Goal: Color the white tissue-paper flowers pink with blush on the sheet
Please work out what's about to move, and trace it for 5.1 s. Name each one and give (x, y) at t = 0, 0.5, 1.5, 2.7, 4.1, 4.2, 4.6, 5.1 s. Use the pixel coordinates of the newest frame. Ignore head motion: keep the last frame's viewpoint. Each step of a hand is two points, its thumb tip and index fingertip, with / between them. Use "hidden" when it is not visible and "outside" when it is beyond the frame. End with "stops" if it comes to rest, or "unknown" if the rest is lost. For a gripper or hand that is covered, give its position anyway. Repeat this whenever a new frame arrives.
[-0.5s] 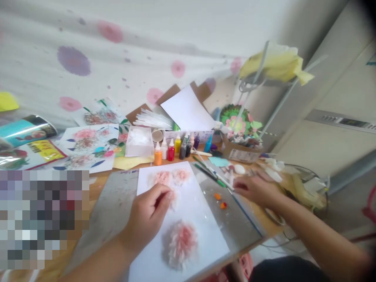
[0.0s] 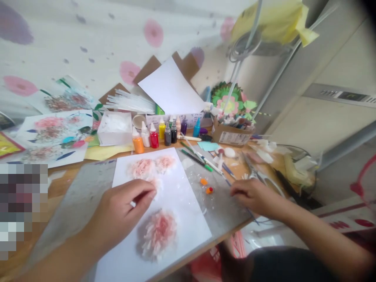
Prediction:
blue paintbrush: (240, 199) (270, 190) hidden (192, 182) (186, 188) (186, 186) (184, 184) (186, 188)
clear plastic paint palette: (200, 190) (200, 190) (140, 188) (144, 205) stops
left hand: (155, 192)/(154, 194) (179, 187)/(176, 185) (122, 182)/(125, 178) (132, 197)/(133, 195) (135, 198)/(142, 190) stops
right hand: (240, 196)/(231, 198) (259, 185)/(259, 176) unknown

